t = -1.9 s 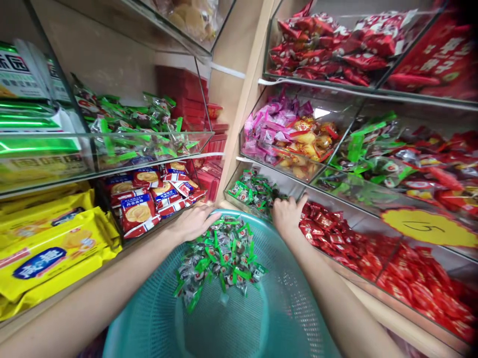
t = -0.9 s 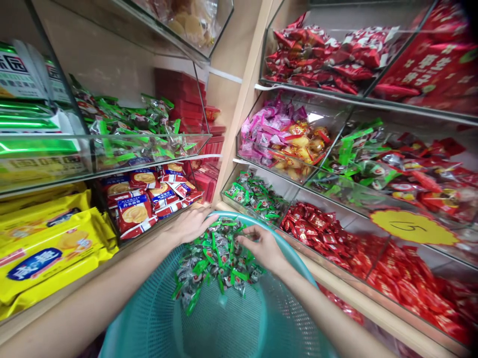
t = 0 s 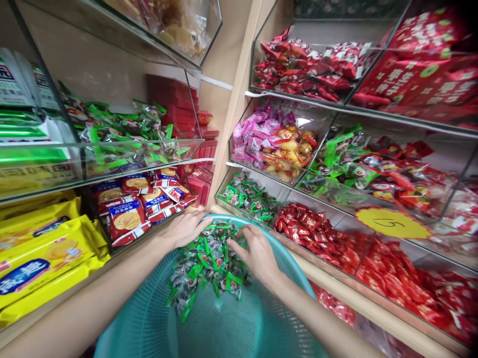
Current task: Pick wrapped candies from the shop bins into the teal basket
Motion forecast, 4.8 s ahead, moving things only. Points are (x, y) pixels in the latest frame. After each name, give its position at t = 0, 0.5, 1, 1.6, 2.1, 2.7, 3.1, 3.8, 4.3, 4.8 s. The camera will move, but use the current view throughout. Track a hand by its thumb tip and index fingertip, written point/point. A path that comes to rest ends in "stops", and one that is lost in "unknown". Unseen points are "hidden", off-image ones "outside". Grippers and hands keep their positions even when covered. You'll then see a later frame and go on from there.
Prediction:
green-edged wrapped candy: hidden hidden (263, 208) (239, 258) (223, 276) (216, 314) (213, 315) (232, 272) (224, 273) hidden
right hand: (232, 239)/(237, 237) (267, 211)/(263, 216) (265, 209)/(262, 211) (243, 261)/(237, 258) (235, 280)/(220, 280) (228, 284)/(231, 285) (223, 332)/(221, 316) (239, 281)/(233, 269) (229, 277)/(229, 272) (243, 319)/(246, 314)

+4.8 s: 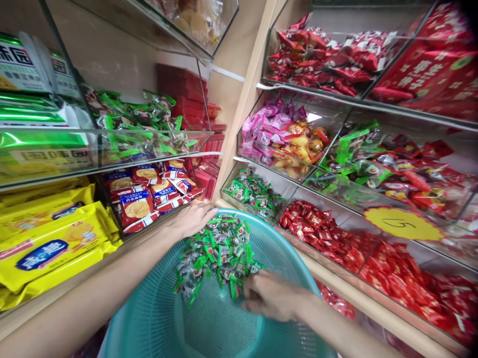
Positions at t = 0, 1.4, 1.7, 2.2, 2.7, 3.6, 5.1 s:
green-edged wrapped candy: hidden hidden hidden (263, 199) (240, 228) (233, 231) hidden
right hand: (245, 308)/(248, 304) (264, 199)/(262, 191) (266, 198)/(263, 198) (267, 199)/(264, 195) (240, 232)/(240, 225) (235, 237)/(230, 230) (240, 196)/(241, 194)

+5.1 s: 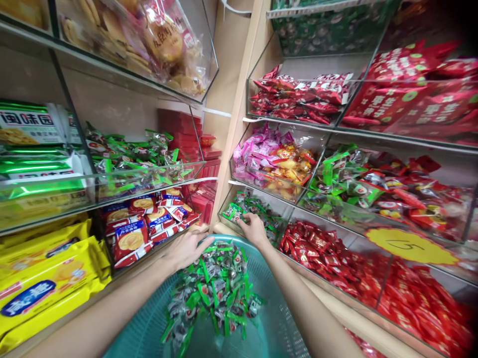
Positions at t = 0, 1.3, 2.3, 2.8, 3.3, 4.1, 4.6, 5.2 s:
green-edged wrapped candy: (242, 217) (222, 257) hidden hidden hidden hidden hidden hidden
green-edged wrapped candy: hidden hidden hidden (242, 218) (250, 219) (211, 263) (187, 326) (197, 293)
left hand: (213, 238)/(211, 237) (211, 235)/(211, 236) (213, 236)/(213, 235) (212, 237)/(211, 237) (212, 236)/(211, 237) (210, 232)/(208, 244) (210, 231)/(210, 241) (210, 233)/(204, 246)
right hand: (238, 220)/(240, 218) (223, 267)/(221, 260) (235, 223)/(238, 221) (235, 221)/(239, 219) (244, 222)/(246, 213) (211, 273)/(204, 261) (191, 345)/(182, 324) (200, 303)/(199, 289)

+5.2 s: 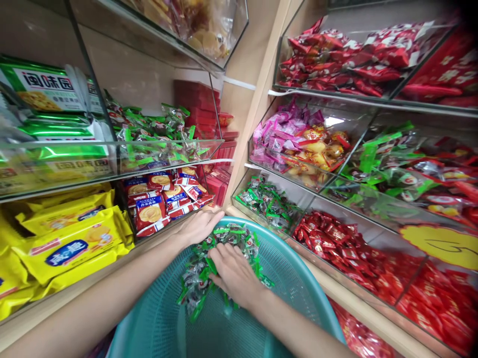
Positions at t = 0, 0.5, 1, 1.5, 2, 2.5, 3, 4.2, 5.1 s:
green-edged wrapped candy: hidden hidden hidden hidden (268, 217) (230, 226) (196, 254) hidden hidden
left hand: (223, 213)/(216, 225) (223, 213)/(216, 225) (223, 213)/(219, 224) (222, 213)/(218, 222) (223, 212)/(220, 220) (223, 211)/(223, 218) (219, 205)/(220, 217) stops
right hand: (212, 275)/(212, 263) (207, 273)/(210, 264) (203, 266)/(210, 249) (256, 217)/(270, 225) (260, 215)/(267, 219) (242, 224)/(250, 226) (200, 264)/(196, 260) (183, 270)/(183, 246) (250, 208)/(250, 210)

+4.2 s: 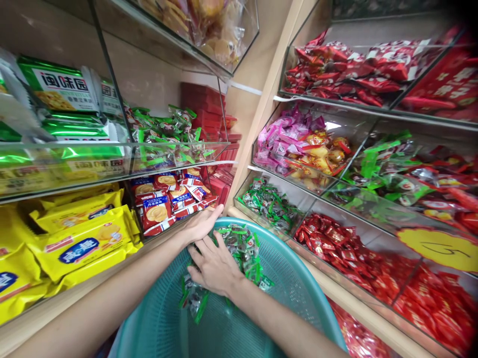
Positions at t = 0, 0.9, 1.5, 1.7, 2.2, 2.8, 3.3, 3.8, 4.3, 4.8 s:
green-edged wrapped candy: hidden hidden hidden (267, 214) (238, 218) (200, 244) (198, 246) hidden hidden hidden
left hand: (222, 205)/(224, 219) (223, 206)/(224, 217) (223, 206)/(224, 219) (222, 206)/(222, 217) (220, 201)/(227, 219) (218, 199)/(223, 215) (218, 202)/(223, 211) (220, 200)/(224, 209) stops
right hand: (187, 270)/(187, 246) (254, 209)/(253, 211) (260, 213)/(260, 216) (265, 213)/(263, 214) (247, 218)/(241, 221) (206, 243)/(197, 243) (201, 252)/(201, 245) (238, 219)/(236, 217) (249, 212)/(253, 205) (254, 211)/(255, 201)

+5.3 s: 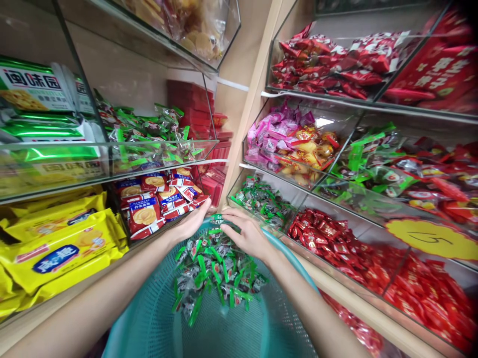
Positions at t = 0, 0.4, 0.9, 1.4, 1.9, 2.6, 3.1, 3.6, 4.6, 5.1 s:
green-edged wrapped candy: (217, 219) (214, 222) (204, 235) hidden hidden hidden hidden hidden hidden hidden
green-edged wrapped candy: hidden hidden hidden hidden hidden hidden hidden (258, 207) (216, 247) (208, 248)
left hand: (209, 202)/(221, 210) (209, 202)/(221, 212) (208, 203)/(218, 210) (208, 203)/(213, 202) (207, 202)/(215, 207) (208, 203)/(215, 206) stops
right hand: (222, 227)/(216, 221) (218, 229)/(212, 223) (209, 243)/(200, 234) (207, 246)/(201, 231) (204, 250)/(205, 243) (201, 247)/(201, 235) (249, 207)/(246, 204) (253, 206)/(255, 209) (220, 248)/(210, 246) (214, 254)/(207, 257)

